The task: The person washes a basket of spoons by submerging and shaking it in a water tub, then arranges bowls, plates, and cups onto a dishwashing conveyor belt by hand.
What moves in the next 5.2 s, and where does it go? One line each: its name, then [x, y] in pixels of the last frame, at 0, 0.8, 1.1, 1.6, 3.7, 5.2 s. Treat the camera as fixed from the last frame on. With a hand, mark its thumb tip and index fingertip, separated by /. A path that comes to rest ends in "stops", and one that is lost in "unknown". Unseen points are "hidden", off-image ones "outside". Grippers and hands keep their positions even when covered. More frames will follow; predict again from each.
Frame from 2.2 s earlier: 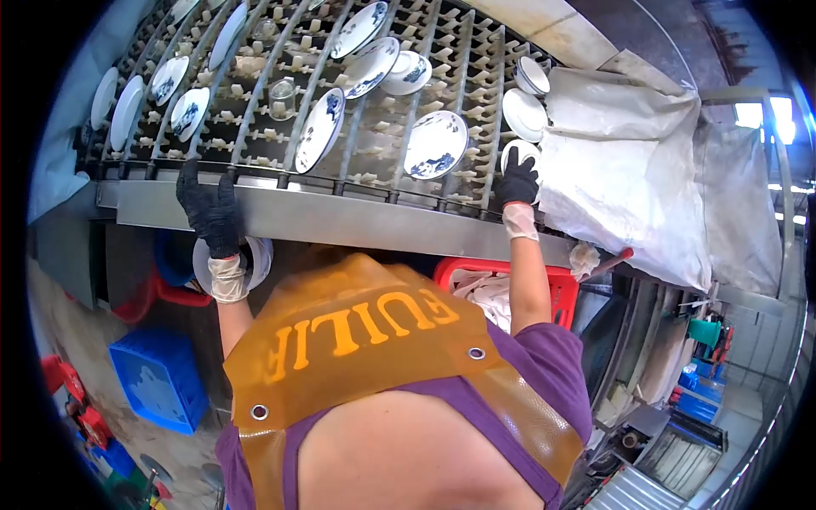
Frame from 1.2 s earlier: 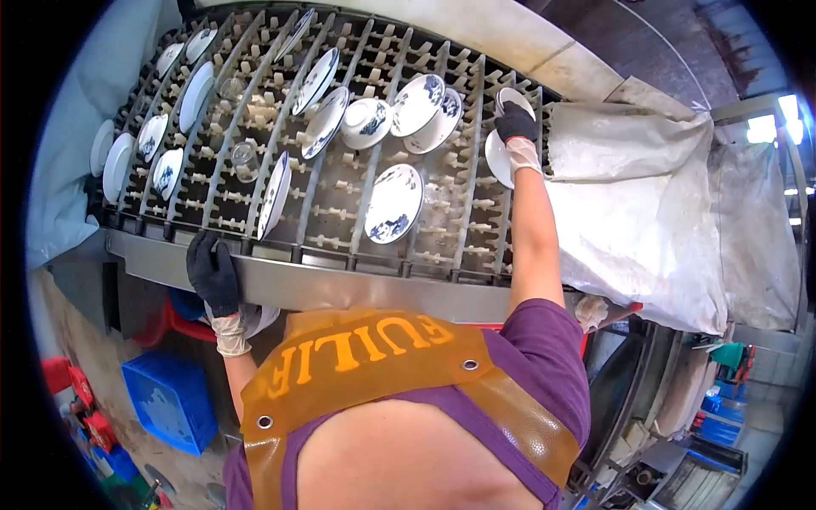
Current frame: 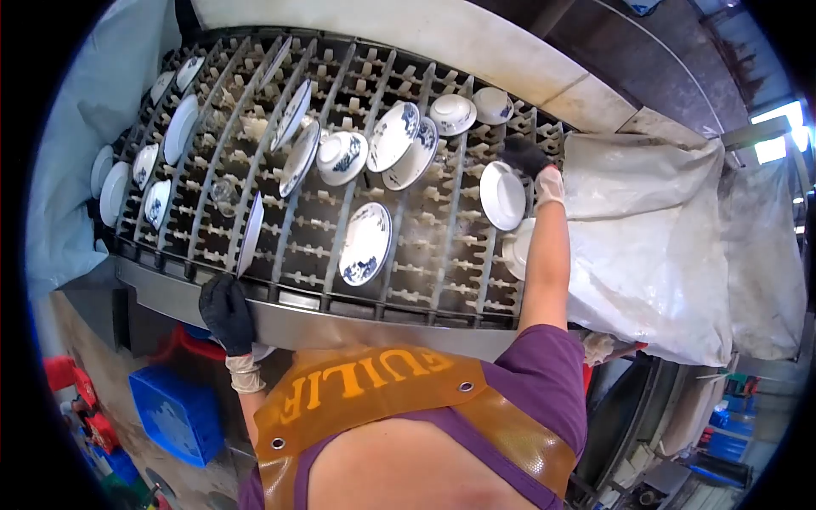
blue floral plate: [502, 195] [493, 201] [481, 200] [464, 198] [446, 257] [446, 257]
left hand: [232, 287]/[228, 278] [253, 298]/[249, 292] [269, 304]/[267, 294] [289, 328]/[282, 327] [363, 361]/[355, 362] [390, 376]/[388, 371]
right hand: [500, 150]/[505, 138] [498, 196]/[498, 165] [482, 211]/[480, 217] [476, 200]/[482, 195] [521, 276]/[527, 247] [561, 289]/[573, 272]

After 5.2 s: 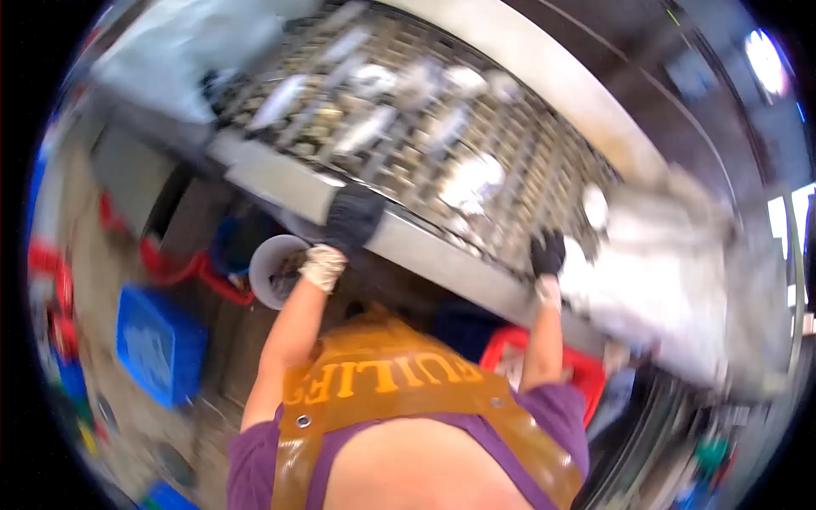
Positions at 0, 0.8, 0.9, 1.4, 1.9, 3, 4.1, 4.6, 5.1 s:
blue floral plate: [574, 268] hidden hidden hidden [501, 217] [485, 204] stops
left hand: [377, 208]/[377, 205] [378, 204]/[369, 202] [375, 201]/[365, 202] [383, 214]/[372, 216] [393, 225]/[382, 227] unknown
right hand: [533, 241]/[546, 231] [513, 203]/[529, 183] [509, 204]/[524, 183] [512, 209]/[527, 189] [505, 211]/[520, 190] unknown

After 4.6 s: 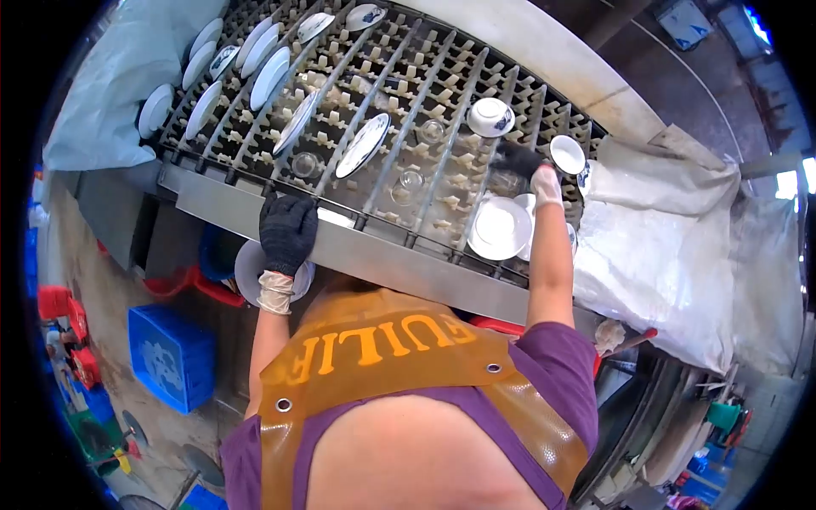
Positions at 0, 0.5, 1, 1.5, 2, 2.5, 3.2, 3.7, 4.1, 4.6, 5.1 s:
small blue and white bowl: [567, 154] [567, 154] [541, 120] stops
blue floral plate: [500, 227] [500, 227] [500, 227] [500, 227] [500, 227] [500, 227] [502, 234] [510, 227] [525, 225] stops
blue floral plate: [525, 223] [525, 223] [525, 223] [525, 223] [525, 223] [534, 242] [551, 170] stops
blue floral plate: [570, 240] [570, 240] [570, 240] [570, 240] [570, 240] [570, 240] [570, 240] [570, 240] [559, 262] [561, 240] [561, 240]
small blue floral dish: hidden hidden hidden hidden hidden [616, 237] [616, 237] [616, 237] [616, 237] [625, 239] [578, 178]
clear glass cup: hidden hidden hidden hidden [497, 169] [329, 252] [259, 320] hidden hidden hidden hidden
left hand: [312, 211]/[310, 203] [327, 217]/[326, 208] [330, 229]/[326, 226] [345, 232]/[339, 234] [387, 207]/[386, 178] [296, 244]/[322, 217] [275, 305]/[273, 299] [292, 301]/[292, 301] [277, 297]/[268, 280] [329, 275]/[294, 270] [387, 269]/[379, 255]
right hand: [494, 162]/[501, 147] [488, 146]/[506, 143] [552, 132]/[556, 120] [542, 158]/[550, 152] [506, 173]/[490, 159] [542, 234]/[538, 204] [510, 230]/[523, 197] [531, 224]/[521, 217] [573, 256]/[575, 240] [622, 242]/[643, 230] [602, 187]/[595, 178]

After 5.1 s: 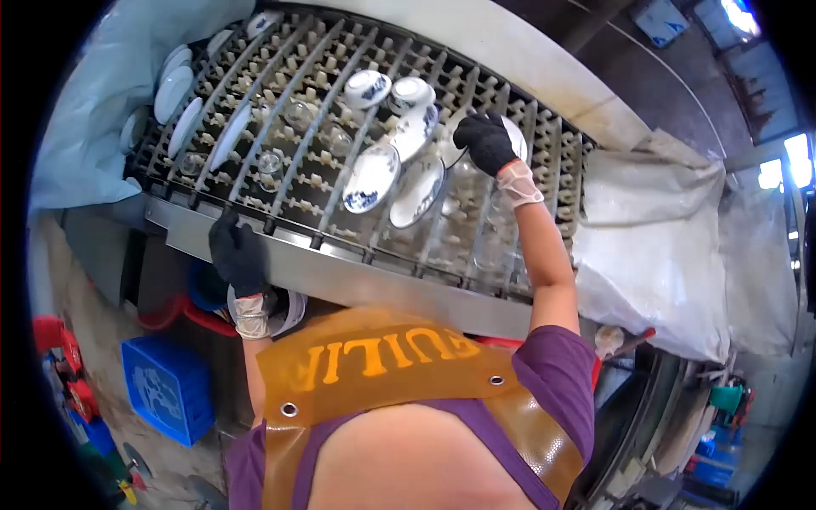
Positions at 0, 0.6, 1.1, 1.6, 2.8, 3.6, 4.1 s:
small white bowl: hidden hidden hidden hidden [562, 247] [555, 244] [567, 163]
left hand: [240, 226]/[233, 214] [260, 245]/[253, 238] [277, 254]/[265, 248] [292, 265]/[280, 260] [326, 276]/[321, 265] [355, 281]/[349, 273] [376, 298]/[368, 295]
right hand: [474, 138]/[464, 131] [500, 125]/[503, 119] [485, 169]/[493, 155] [501, 215]/[512, 188] [481, 190]/[503, 165] [559, 226]/[558, 212] [519, 167]/[528, 140]

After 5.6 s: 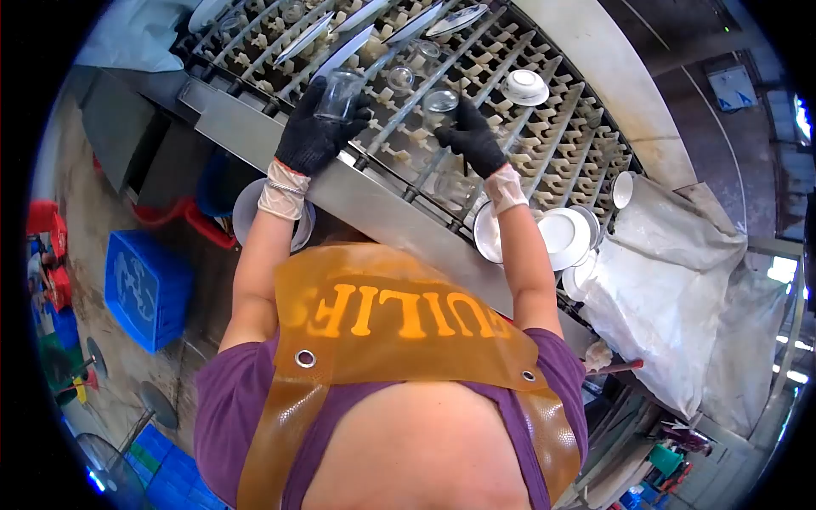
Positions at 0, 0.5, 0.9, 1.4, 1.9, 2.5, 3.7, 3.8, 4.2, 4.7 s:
blue and white bowl: [491, 232] [491, 232] [491, 232] [491, 232] [515, 208] [501, 131] stops
clear glass cup: [339, 96] [375, 110] stops
clear glass cup: [440, 106] [426, 122] [415, 133] stops
black chopstick: hidden [442, 142] [492, 144] [547, 149] [608, 188] [524, 251] [397, 143] [402, 166] [437, 179] [441, 187]
blue floral plate: [561, 238] [561, 238] [561, 238] [561, 238] [551, 231] [543, 228] [537, 218] stops
small white bowl: hidden hidden hidden hidden hidden hidden [630, 214] [630, 214] [630, 214] [624, 164]
left hand: [322, 88]/[356, 82] [380, 129]/[381, 108] [475, 179]/[483, 147] [484, 184]/[499, 152] [518, 203]/[517, 195] [518, 155]/[516, 132] [395, 203]/[392, 191] [394, 209]/[390, 196] [414, 214]/[410, 204] [422, 224]/[417, 213]
right hand: [437, 130]/[443, 102] [456, 193]/[467, 166] [498, 164]/[504, 143] [527, 175]/[535, 162] [576, 223]/[593, 221] [571, 255]/[570, 252] [584, 167]/[583, 152] [597, 152]/[597, 139] [603, 145]/[613, 134] [628, 156]/[637, 154]

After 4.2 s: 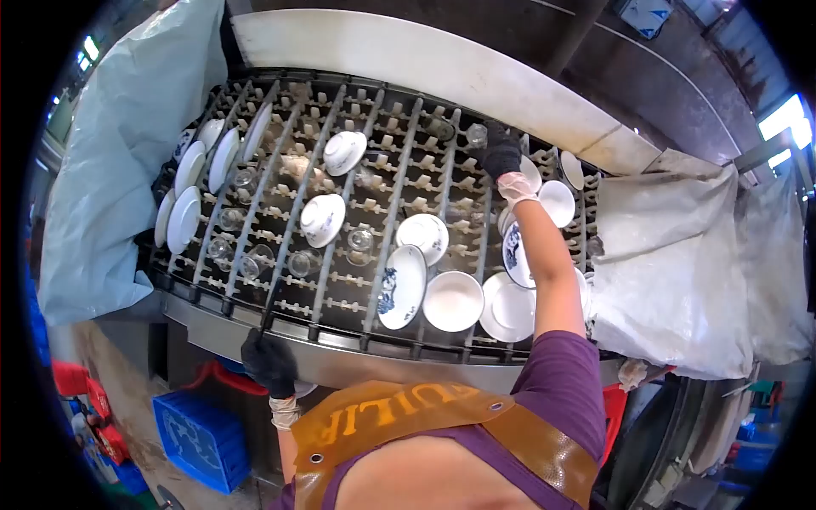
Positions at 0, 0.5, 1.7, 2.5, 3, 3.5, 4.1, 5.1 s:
black chopstick: [272, 300] [284, 304] [323, 314] [466, 357] [512, 332] [485, 330] [436, 325] [615, 300]
deep blue and white bowl: [453, 301] [453, 301] [453, 301] [453, 301] [461, 291] [464, 283] stops
small white bowl: [555, 203] [516, 151] stops
blue floral plate: [507, 306] [507, 306] [507, 306] [507, 306] [507, 306] [507, 306] [538, 314] [550, 314]
blue floral plate: [519, 255] [519, 255] [519, 255] [519, 255] [566, 251] [573, 259] [583, 269] [583, 269]
small blue and white bowl: hidden [519, 217] [519, 217] [543, 199] [517, 204] stops
left hand: [261, 339]/[255, 332] [275, 344]/[269, 336] [317, 355]/[307, 346] [429, 375]/[419, 371] [465, 327]/[461, 324] [458, 242]/[458, 232] [471, 362]/[465, 360] [580, 357]/[580, 341]
right hand: [473, 149]/[479, 128] [518, 139]/[531, 128] [540, 206]/[539, 197] [559, 210]/[559, 188] [578, 229]/[581, 219] [561, 250]/[562, 233] [541, 310]/[533, 276] [584, 310]/[578, 298]

